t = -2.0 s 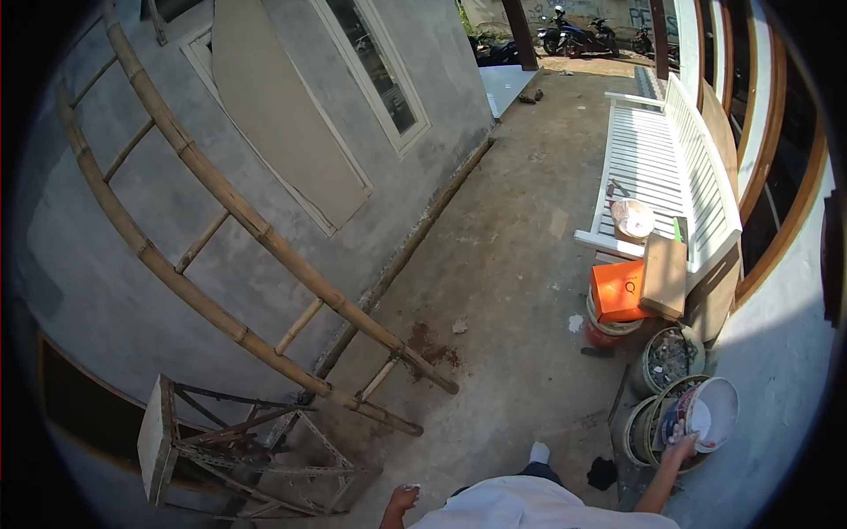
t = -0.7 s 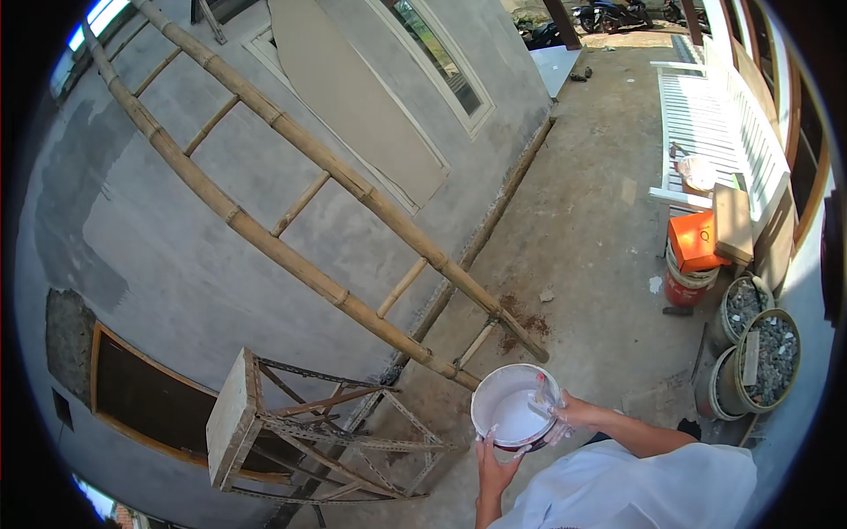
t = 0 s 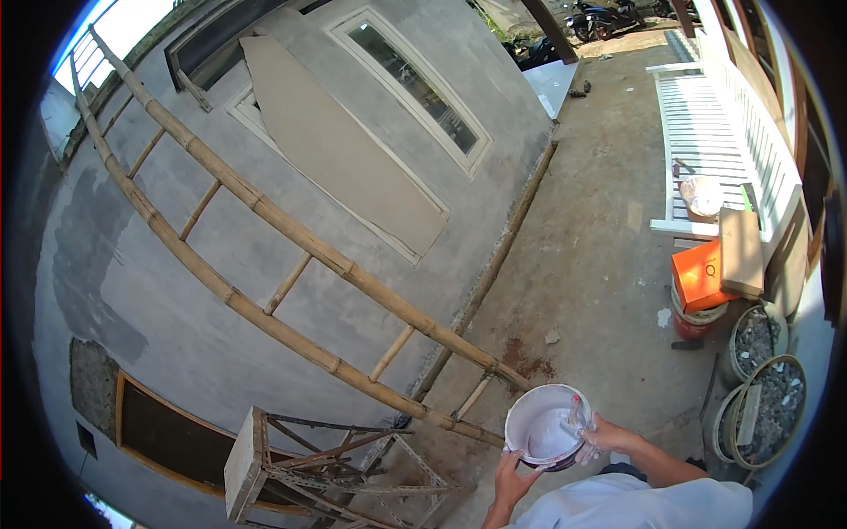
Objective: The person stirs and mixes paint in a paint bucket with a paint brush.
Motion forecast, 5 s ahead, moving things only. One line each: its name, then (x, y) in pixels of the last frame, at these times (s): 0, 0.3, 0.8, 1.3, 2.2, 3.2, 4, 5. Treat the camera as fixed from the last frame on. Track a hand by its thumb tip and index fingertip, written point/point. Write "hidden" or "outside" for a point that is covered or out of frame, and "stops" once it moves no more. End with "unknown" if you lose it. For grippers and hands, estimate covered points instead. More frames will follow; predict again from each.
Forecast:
white and blue paint bucket: (548, 427) (556, 428) (564, 427) (563, 423) (554, 435) hidden outside outside
paint brush: (573, 421) (580, 421) (588, 419) (588, 418) (576, 434) hidden outside outside

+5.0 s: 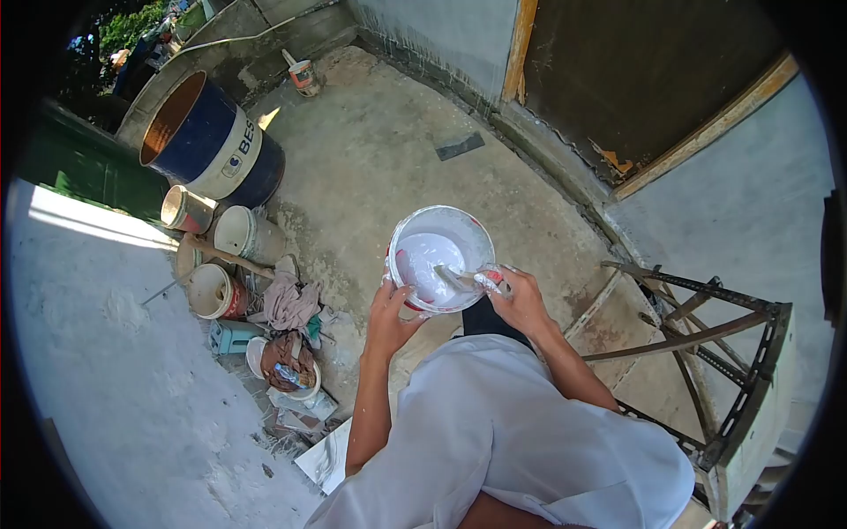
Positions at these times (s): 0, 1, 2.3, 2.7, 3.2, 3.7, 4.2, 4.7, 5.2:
white and blue paint bucket: (441, 259) (364, 49) (328, 3) outside outside outside (328, 7) (328, 20) (326, 18)
paint brush: (467, 280) (384, 56) outside outside outside outside (340, 8) (336, 18) (331, 19)
left hand: (427, 314)/(412, 289) (352, 74)/(345, 60) (315, 8)/(313, 10) outside/(306, 1) outside outside (324, 9)/(321, 10) (323, 21)/(319, 23) (320, 19)/(317, 22)
right hand: (491, 287)/(486, 270) (395, 52)/(394, 49) outside outside outside outside (340, 6)/(345, 7) (337, 15)/(341, 17) (335, 16)/(336, 17)

